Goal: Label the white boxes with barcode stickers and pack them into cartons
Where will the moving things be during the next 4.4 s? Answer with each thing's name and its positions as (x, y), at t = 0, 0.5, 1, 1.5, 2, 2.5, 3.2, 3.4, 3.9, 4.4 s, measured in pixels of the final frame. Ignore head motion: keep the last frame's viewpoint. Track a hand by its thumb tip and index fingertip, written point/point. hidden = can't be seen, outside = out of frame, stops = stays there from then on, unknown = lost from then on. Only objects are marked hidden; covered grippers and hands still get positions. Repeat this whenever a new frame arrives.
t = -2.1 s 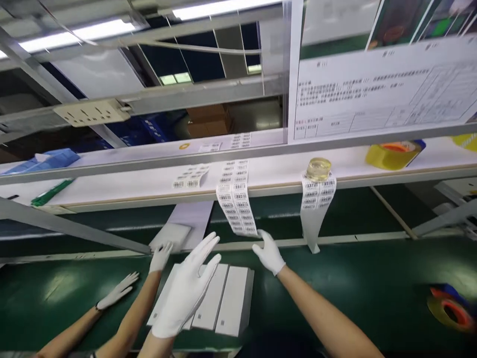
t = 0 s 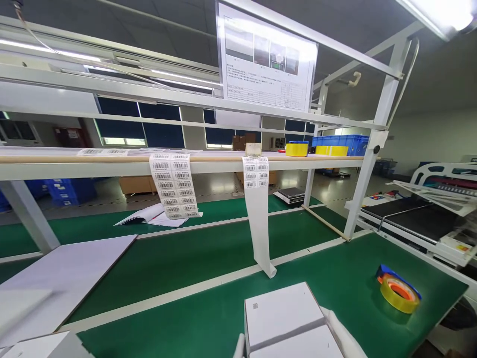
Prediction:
barcode label strip: (257, 209) (262, 200) (244, 254) (260, 292) (235, 277) (250, 267) (259, 279) stops
white box: (297, 347) outside outside stops
right hand: (325, 320)/(317, 299) (250, 145)/(259, 137) (259, 180)/(262, 172) (271, 298)/(268, 268) (259, 277)/(248, 276) (276, 295)/(273, 303) outside outside outside outside/(266, 357)

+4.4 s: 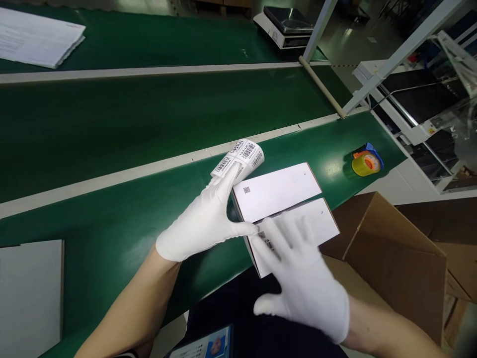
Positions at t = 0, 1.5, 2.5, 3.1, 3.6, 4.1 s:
barcode label strip: (240, 161) (223, 151) (239, 155) (232, 161) (213, 200) (193, 241)
left hand: (264, 228)/(254, 153) (247, 204)/(237, 138) (253, 209)/(250, 149) (246, 201)/(235, 150) unknown
right hand: (254, 288)/(260, 233) (270, 183)/(273, 193) (271, 191)/(274, 198) (248, 244)/(253, 189) (331, 208)/(324, 190) (315, 179)/(290, 199)

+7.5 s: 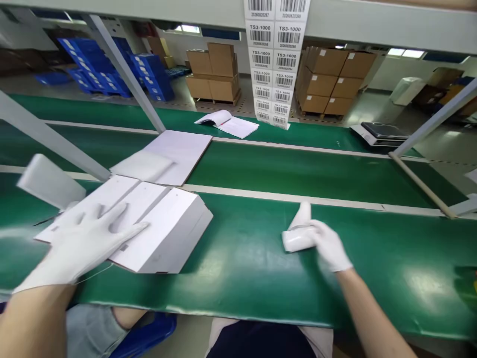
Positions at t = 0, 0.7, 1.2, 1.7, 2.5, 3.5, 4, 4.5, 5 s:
barcode label strip: (299, 233) (371, 240) (344, 196) (326, 196) (342, 209) (319, 227) stops
white box: (165, 231) (165, 231) (289, 283) (352, 314) stops
white box: (127, 217) (131, 222) (272, 235) (336, 257) stops

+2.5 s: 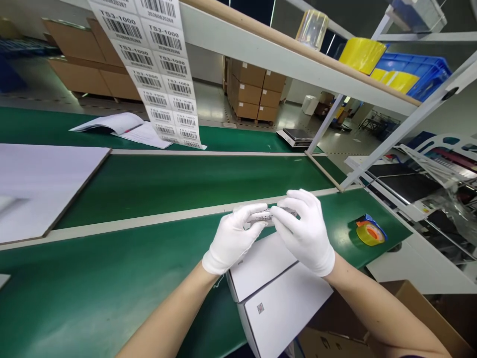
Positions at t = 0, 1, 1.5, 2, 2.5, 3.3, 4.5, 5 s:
barcode label strip: (259, 217) (251, 234) (253, 234) (253, 235) (253, 235) (253, 237) (248, 229) (237, 234)
left hand: (267, 222)/(268, 208) (260, 302)/(256, 238) (262, 303)/(257, 237) (262, 302)/(259, 235) (262, 302)/(258, 238) (272, 304)/(267, 233) (243, 239)/(242, 218) (240, 276)/(234, 219)
right hand: (281, 211)/(273, 216) (283, 304)/(289, 318) (284, 302)/(289, 318) (283, 302)/(290, 316) (285, 301)/(292, 314) outside/(280, 293) (268, 225)/(259, 225) (263, 244)/(265, 253)

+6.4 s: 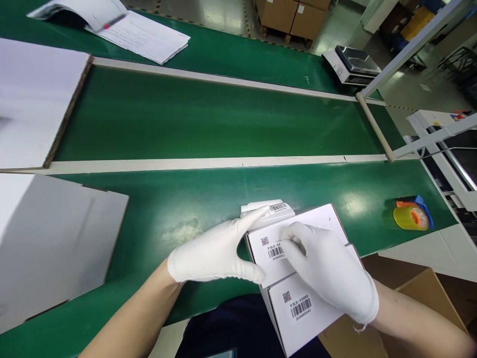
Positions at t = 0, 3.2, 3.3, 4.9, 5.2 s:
barcode label strip: (268, 211) hidden hidden (251, 203) (251, 203)
white box: (313, 303) (344, 276) (343, 276) hidden hidden
white box: (295, 245) (355, 270) (354, 270) hidden hidden
white box: (60, 244) (60, 244) (60, 244) (60, 244) (91, 262)
left hand: (275, 286)/(284, 207) (354, 339)/(356, 328) (348, 327)/(350, 324) (126, 227)/(87, 197) unknown
right hand: (293, 241)/(289, 253) (355, 277)/(354, 277) (353, 276)/(353, 275) (305, 246)/(304, 233) (289, 198)/(283, 185)

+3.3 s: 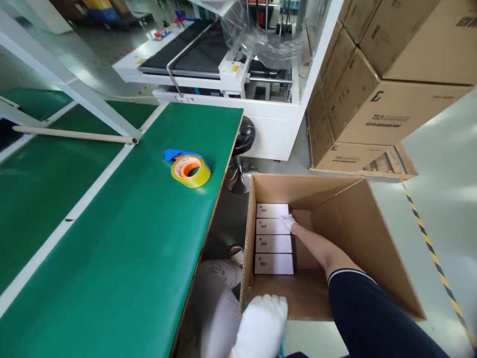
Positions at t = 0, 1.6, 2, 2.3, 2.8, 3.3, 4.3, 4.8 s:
right hand: (275, 217)/(278, 212) outside unknown

